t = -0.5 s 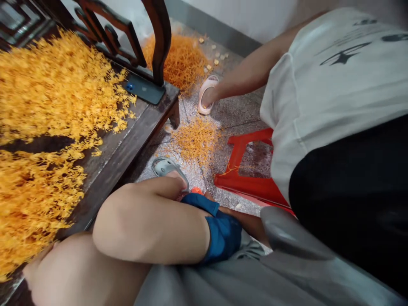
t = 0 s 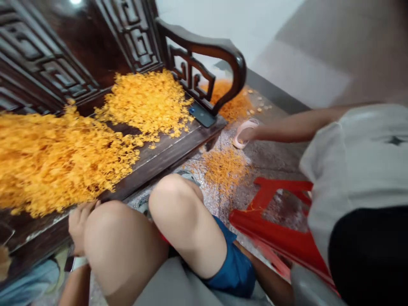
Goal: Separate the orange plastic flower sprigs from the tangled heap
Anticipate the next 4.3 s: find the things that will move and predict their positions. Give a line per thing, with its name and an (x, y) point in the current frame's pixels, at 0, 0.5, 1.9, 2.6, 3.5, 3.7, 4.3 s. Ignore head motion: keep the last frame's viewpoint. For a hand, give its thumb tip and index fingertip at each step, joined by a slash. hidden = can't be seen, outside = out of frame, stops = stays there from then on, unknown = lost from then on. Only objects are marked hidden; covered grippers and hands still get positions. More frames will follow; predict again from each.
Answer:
orange plastic flower sprig: hidden hidden (99, 106) (215, 106) (164, 132) (160, 133) (145, 130)

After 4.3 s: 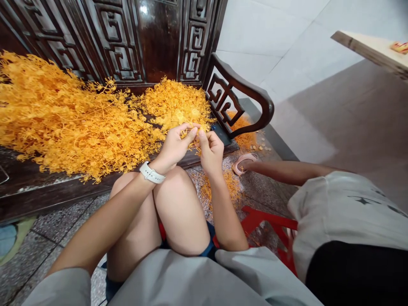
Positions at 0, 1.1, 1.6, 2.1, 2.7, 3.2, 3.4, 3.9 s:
orange plastic flower sprig: (194, 130) (166, 127) (177, 130) (189, 143) (176, 136) (177, 141) (170, 132) hidden
left hand: (202, 127)/(200, 131) (176, 117)/(174, 118) (189, 125)/(190, 130) (198, 127)/(193, 140) (184, 118)/(182, 129) (177, 124)/(175, 134) (171, 115)/(173, 124) (166, 113)/(169, 109)
right hand: (200, 130)/(200, 143) (222, 154)/(224, 160) (216, 157)/(214, 157) (192, 143)/(193, 142) (208, 136)/(205, 130) (186, 147)/(197, 163) (215, 169)/(209, 172) (185, 127)/(187, 117)

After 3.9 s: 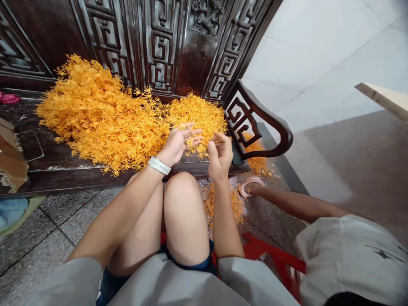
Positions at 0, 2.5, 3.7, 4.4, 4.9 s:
orange plastic flower sprig: hidden (249, 130) (223, 126) (190, 155) (196, 155)
left hand: (193, 128)/(196, 124) (182, 117)/(181, 122) (210, 138)/(203, 147) (197, 127)/(195, 131) (195, 117)/(194, 128)
right hand: (209, 144)/(211, 135) (245, 129)/(232, 128) (226, 121)/(218, 128) (214, 142)/(217, 145) (209, 144)/(212, 146)

